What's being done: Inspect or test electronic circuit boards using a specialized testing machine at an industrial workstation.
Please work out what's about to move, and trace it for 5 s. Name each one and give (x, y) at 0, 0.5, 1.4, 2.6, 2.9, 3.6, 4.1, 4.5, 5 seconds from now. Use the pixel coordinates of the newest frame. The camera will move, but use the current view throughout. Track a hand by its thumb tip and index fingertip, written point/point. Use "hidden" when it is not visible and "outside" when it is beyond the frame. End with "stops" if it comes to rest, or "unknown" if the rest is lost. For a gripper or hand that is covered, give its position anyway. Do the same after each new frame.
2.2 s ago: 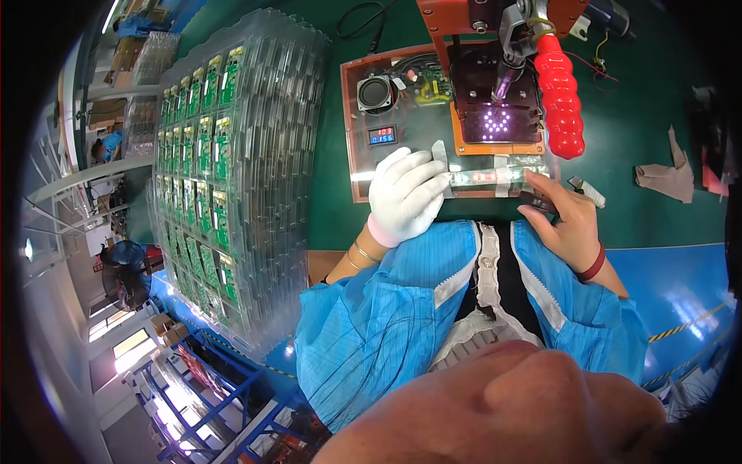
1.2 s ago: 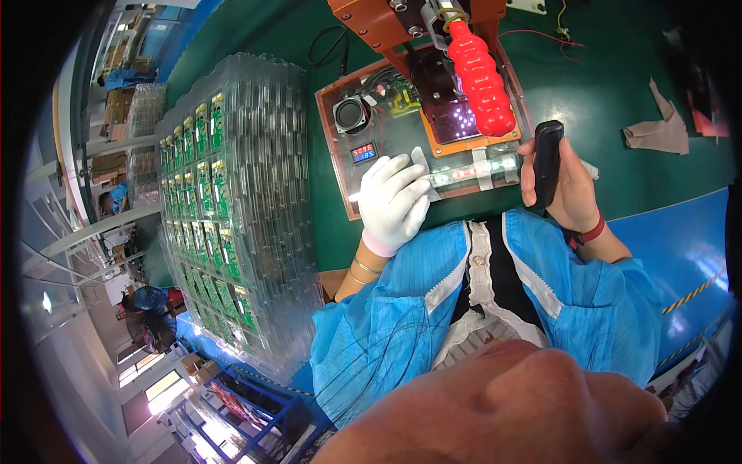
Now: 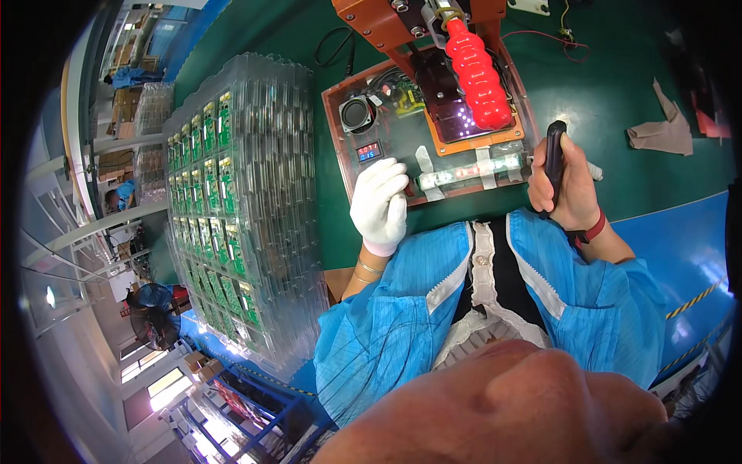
black handheld remote: (554, 160) (540, 158) (543, 157) (604, 135) (570, 150) (557, 150) (562, 167) (625, 103) (532, 148)
red ribbed clamp lever: (478, 77) (478, 77) (478, 77) (478, 77) (478, 77) (478, 77) (478, 77) (478, 77) (473, 54)
right hand: (563, 129)/(537, 157) (546, 146)/(515, 136) (547, 145)/(519, 127) (575, 139)/(585, 107) (555, 163)/(556, 125) (541, 170)/(538, 136) (549, 187)/(540, 151) (616, 96)/(609, 67) (489, 105)/(480, 71)

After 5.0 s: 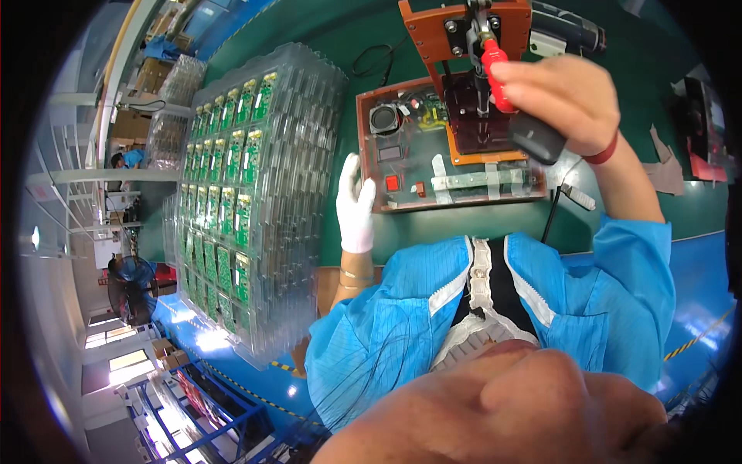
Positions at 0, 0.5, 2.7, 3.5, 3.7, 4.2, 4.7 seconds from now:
red ribbed clamp lever: (497, 75) hidden outside outside stops
green circuit board: (485, 138) (485, 138) (347, 177) (322, 252) (214, 312) (243, 328) (244, 324)
green circuit board: hidden hidden (225, 313) (225, 313) (225, 313) (225, 313) (222, 296)
left hand: (375, 185)/(358, 157) (454, 170)/(457, 140) (331, 190)/(329, 178) (301, 250)/(302, 242) (222, 310)/(214, 303) (232, 321)/(229, 311) (229, 268)/(220, 258)
right hand: (507, 107)/(505, 75) outside outside outside outside outside outside

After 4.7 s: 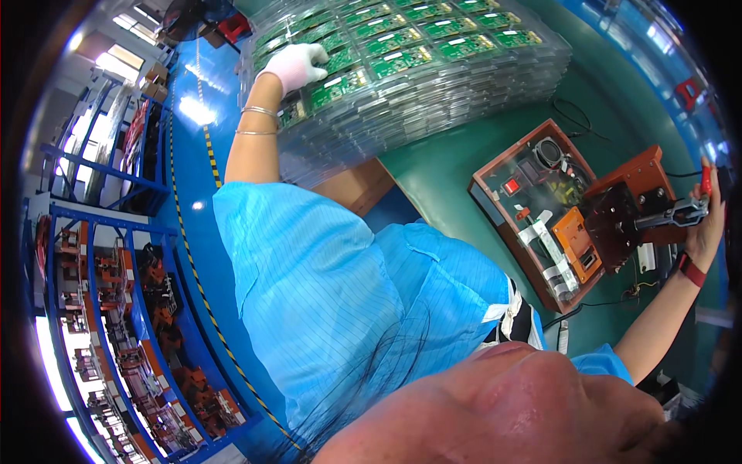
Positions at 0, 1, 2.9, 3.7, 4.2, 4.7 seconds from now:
black handheld remote: hidden hidden hidden (616, 322) (576, 319) (587, 321)
red ribbed clamp lever: (706, 181) hidden hidden (638, 259) stops
green circuit board: (290, 79) (562, 213) (568, 250) stops
left hand: (319, 71)/(322, 57) (539, 207)/(558, 203) (526, 224)/(540, 204) (509, 177)/(532, 159) (511, 173)/(531, 157) unknown
right hand: (713, 181)/(707, 162) (713, 161)/(704, 151) unknown

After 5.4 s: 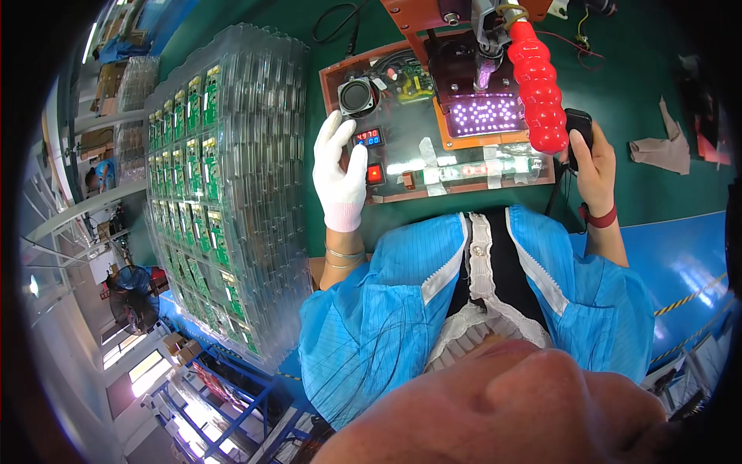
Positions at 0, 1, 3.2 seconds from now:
black handheld remote: (579, 135) (578, 139) (569, 164)
right hand: (571, 134)/(562, 120) (569, 136)/(562, 124) (566, 173)/(548, 143)

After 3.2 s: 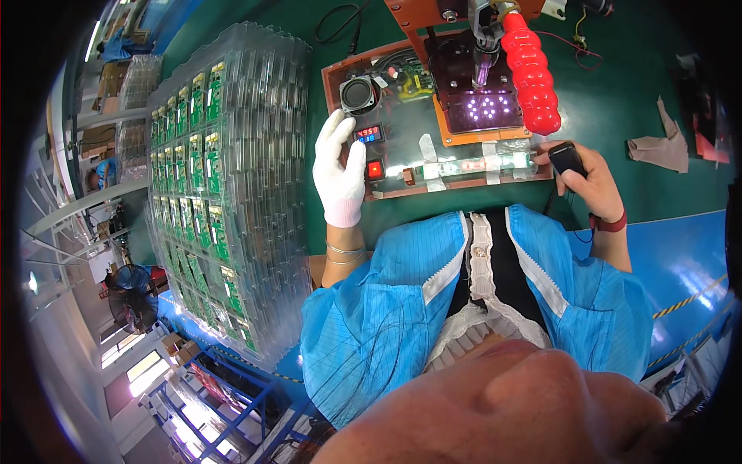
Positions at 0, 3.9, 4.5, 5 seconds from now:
black handheld remote: (567, 161) hidden (581, 115) (582, 114)

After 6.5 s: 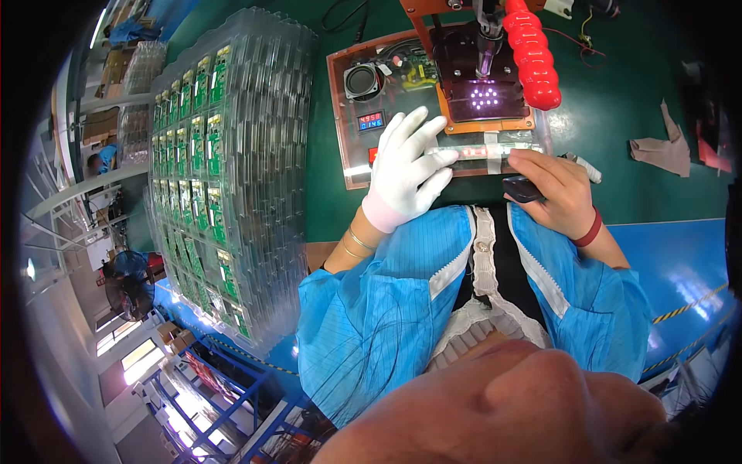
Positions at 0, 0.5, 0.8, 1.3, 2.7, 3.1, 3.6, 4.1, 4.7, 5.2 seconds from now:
black handheld remote: (523, 189) (506, 185) (502, 181) (506, 177) (507, 175) (508, 176) (507, 174) (507, 173) (549, 163) (555, 155)
left hand: (445, 171)/(451, 155) (433, 174)/(438, 157) stops
right hand: (513, 191)/(510, 159) (516, 191)/(510, 152) (509, 186)/(503, 144) (510, 182)/(505, 138) (511, 181)/(505, 138) (511, 181)/(506, 138) (511, 179)/(506, 138) (511, 178)/(506, 137) (522, 172)/(523, 126) (561, 146)/(522, 137)

